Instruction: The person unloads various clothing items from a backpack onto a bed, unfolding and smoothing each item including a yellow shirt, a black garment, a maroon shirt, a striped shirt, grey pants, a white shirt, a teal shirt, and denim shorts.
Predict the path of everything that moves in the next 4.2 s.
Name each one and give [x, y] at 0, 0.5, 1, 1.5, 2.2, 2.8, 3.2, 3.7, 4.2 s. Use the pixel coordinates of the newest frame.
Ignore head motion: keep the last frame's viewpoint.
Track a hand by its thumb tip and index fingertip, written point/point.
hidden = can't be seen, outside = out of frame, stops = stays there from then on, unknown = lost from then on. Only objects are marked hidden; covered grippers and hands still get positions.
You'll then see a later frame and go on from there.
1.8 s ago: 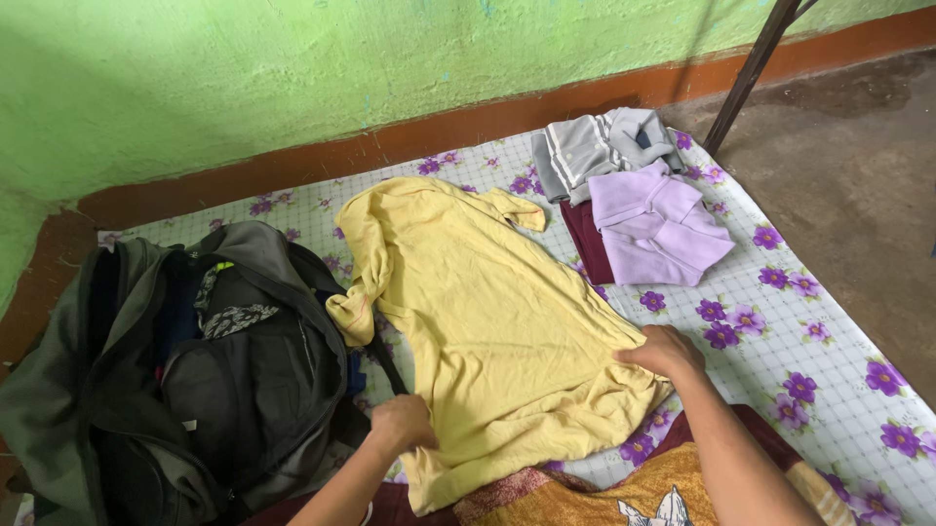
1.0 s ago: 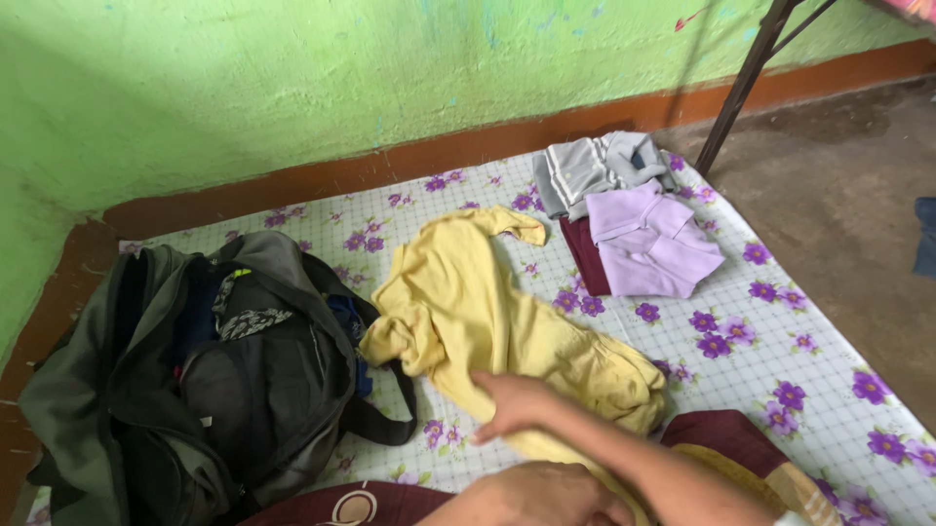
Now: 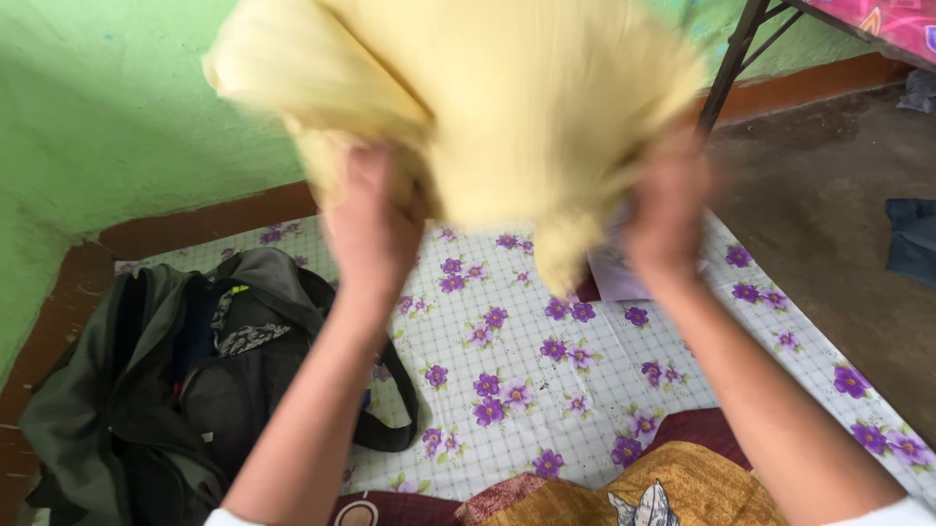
yellow shirt: [483, 110] [489, 236] [496, 320] [504, 259] [525, 114] [500, 169] [506, 189] stops
black garment with lettering: [222, 406] [222, 406] [222, 406] [222, 406] [222, 406] [222, 406] [222, 406] [222, 406] [239, 392]
left hand: [399, 182]/[397, 164] [405, 255]/[393, 240] [478, 280]/[476, 267] [489, 245]/[493, 225] [487, 268]/[481, 234] [497, 290]/[492, 277] [499, 299]/[496, 287] [510, 337]/[509, 322] [319, 360]/[296, 341]
right hand: [651, 199]/[642, 186] [604, 200]/[594, 184] [495, 216]/[489, 213] [515, 253]/[527, 191] [559, 20]/outside [516, 138]/[523, 113] [540, 208]/[535, 195] [522, 354]/[519, 340] [501, 419]/[495, 406]

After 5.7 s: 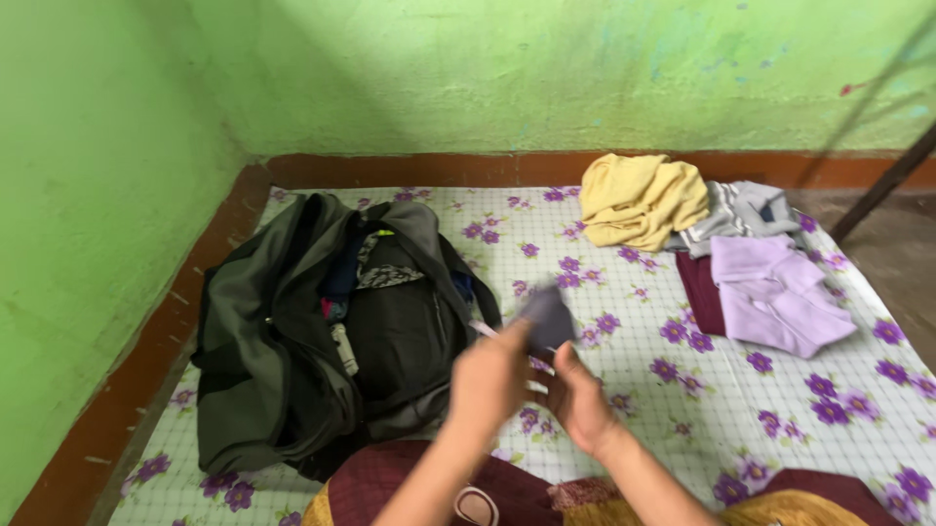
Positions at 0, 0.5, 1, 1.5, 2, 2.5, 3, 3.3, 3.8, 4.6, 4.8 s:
black garment with lettering: [543, 321] [606, 374] [616, 365] [686, 338] [683, 336] [614, 349] [617, 353] [621, 349] [648, 359] [645, 329] [648, 314]
left hand: [519, 363]/[525, 328] [598, 369]/[556, 328] [649, 412]/[648, 367] [735, 378]/[719, 301] [670, 333]/[638, 278] [548, 346]/[602, 329] [561, 339]/[612, 321] [539, 331]/[587, 317] [656, 334]/[623, 280] [664, 266]/[649, 261] [689, 240]/[661, 236]
right hand: [563, 349]/[533, 345] [645, 345]/[610, 344] [648, 359]/[617, 364] [709, 341]/[672, 330] [704, 322]/[675, 316] [606, 404]/[585, 367] [664, 363]/[649, 357] [668, 352]/[665, 360] [665, 349]/[662, 334] [671, 293]/[691, 251] [691, 264]/[687, 244]

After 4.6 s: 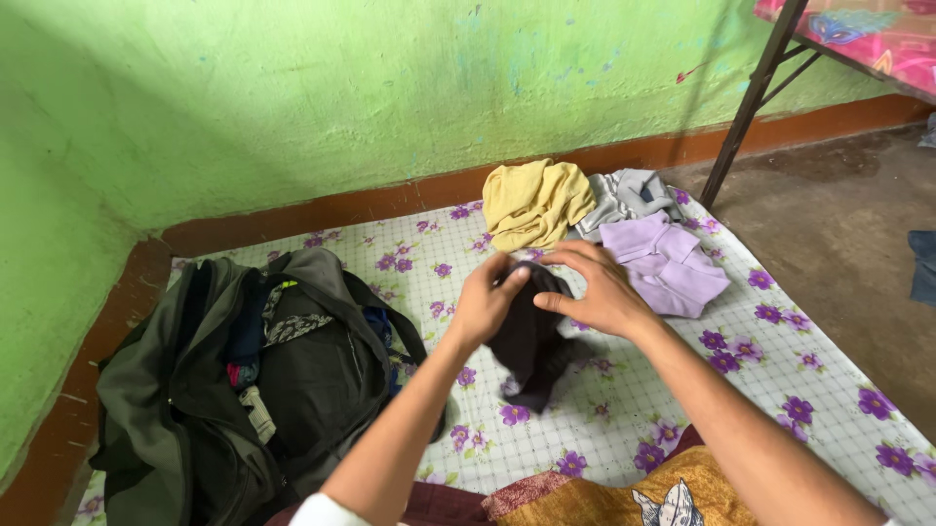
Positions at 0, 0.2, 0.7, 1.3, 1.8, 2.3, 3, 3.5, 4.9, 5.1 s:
black garment with lettering: [534, 333] [531, 318] [527, 243] [497, 245] [514, 333] [472, 219] [512, 288] [559, 376] [561, 206] [561, 206]
left hand: [529, 274]/[519, 271] [539, 247]/[521, 247] [426, 157]/[420, 146] [351, 136]/[357, 109] [418, 323]/[418, 317] [398, 245]/[400, 239] [380, 191]/[369, 201] [541, 267]/[538, 263] [491, 385]/[487, 387] [495, 392]/[492, 397]
right hand: [544, 296]/[552, 255] [554, 266]/[549, 249] [572, 178]/[558, 177] [560, 178]/[563, 147] [618, 271]/[585, 272] [602, 230]/[570, 227] [645, 181]/[600, 155] [557, 325]/[529, 297] [564, 383]/[557, 376] [555, 388]/[549, 382]

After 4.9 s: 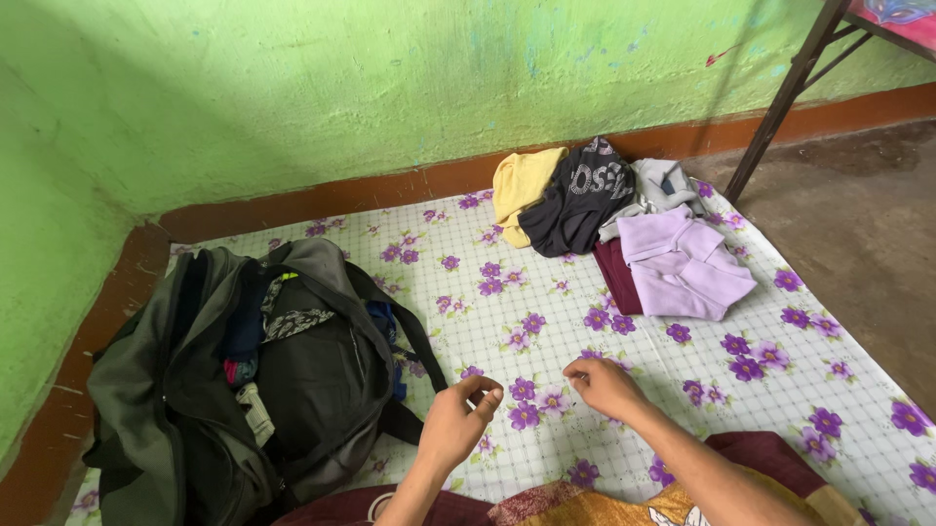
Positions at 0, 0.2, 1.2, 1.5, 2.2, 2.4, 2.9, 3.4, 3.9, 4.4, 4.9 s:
lilac collared shirt: [680, 263] [680, 263] [671, 257] [657, 241] [637, 211] [647, 177] [610, 239] [648, 222] [594, 178] [571, 159] [571, 159]
maroon garment: [617, 278] [617, 278] [617, 278] [617, 278] [617, 278] [617, 278] [617, 278] [617, 278] [617, 278] [617, 278] [674, 225]
left hand: [499, 392]/[495, 393] [504, 400]/[500, 402] [503, 402]/[499, 407] [531, 377]/[528, 376] [598, 125]/[580, 109] [592, 182]/[584, 163] [606, 117]/[583, 138] [566, 155]/[544, 109] [575, 152]/[557, 136] [570, 207]/[549, 196] [573, 220]/[554, 213]
right hand: [575, 383]/[568, 375] [566, 390]/[559, 382] [697, 275]/[710, 281] [641, 231]/[649, 222] [689, 83]/[696, 64] [668, 168]/[667, 149] [612, 243]/[617, 226] [624, 207]/[629, 196] [619, 110]/[635, 87] [605, 292]/[606, 278] [628, 252]/[634, 250]

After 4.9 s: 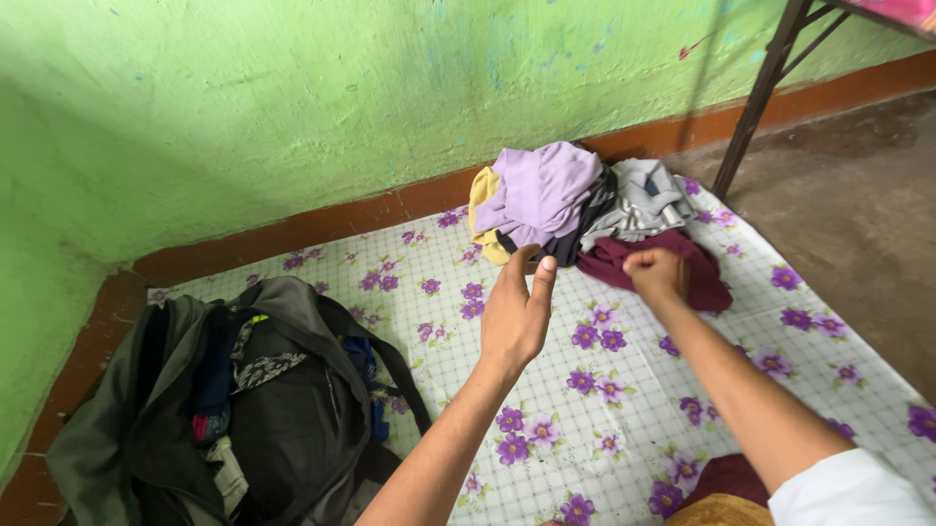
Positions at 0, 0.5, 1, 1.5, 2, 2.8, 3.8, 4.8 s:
maroon garment: [655, 269] [774, 403] hidden [569, 329] [625, 53] [651, 461] [570, 186] [538, 184]
grey striped shirt: [643, 200] [643, 200] [643, 200] [643, 200] [643, 200] [643, 200] [653, 198] [638, 119]
left hand: [549, 258]/[532, 246] [572, 216]/[527, 170] [526, 75]/[530, 24] [402, 218]/[365, 134] [418, 175]/[366, 116] [569, 341]/[546, 295] [558, 301]/[547, 280] [581, 185]/[566, 166]
right hand: [624, 268]/[631, 265] [656, 68]/[693, 48] [542, 232]/[553, 208] [607, 339]/[612, 318] [593, 170]/[606, 174] [578, 292]/[533, 263] [655, 254]/[663, 227] [663, 51]/[659, 45]

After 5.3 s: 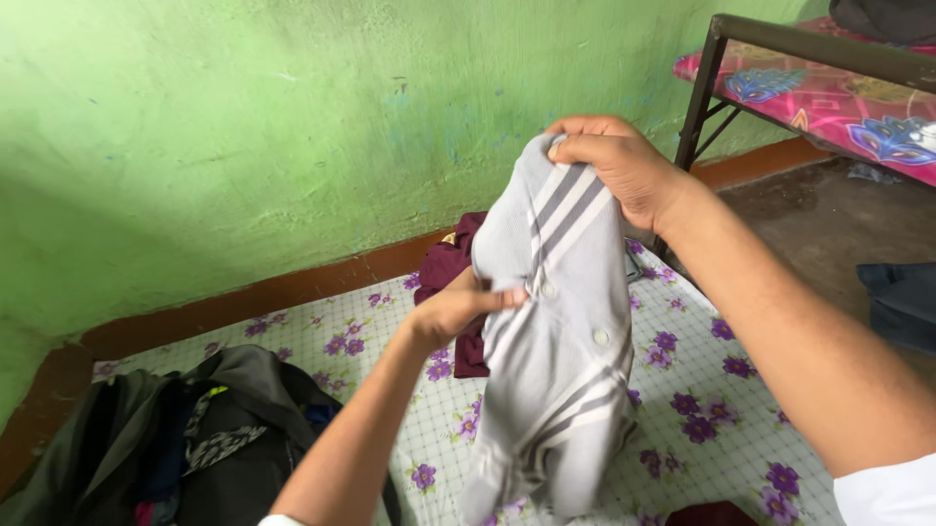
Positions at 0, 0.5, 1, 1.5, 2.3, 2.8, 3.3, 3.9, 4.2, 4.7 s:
grey striped shirt: [556, 321] [530, 298] [468, 369] [501, 437] [508, 317] stops
left hand: [522, 295]/[527, 265] [478, 282]/[459, 236] [378, 329]/[366, 297] [393, 426]/[377, 404] [482, 408]/[473, 369] [517, 459]/[509, 413] [516, 487]/[503, 451] outside/[485, 491] outside/[491, 494] [506, 521]/[494, 494]
right hand: [556, 148]/[539, 146] [551, 246]/[547, 238] [625, 255]/[614, 259] [613, 406]/[599, 382] [569, 403]/[550, 393] [521, 474]/[507, 454] [514, 500]/[507, 479] outside/[495, 514] outside/[499, 511] [508, 521]/[502, 512]

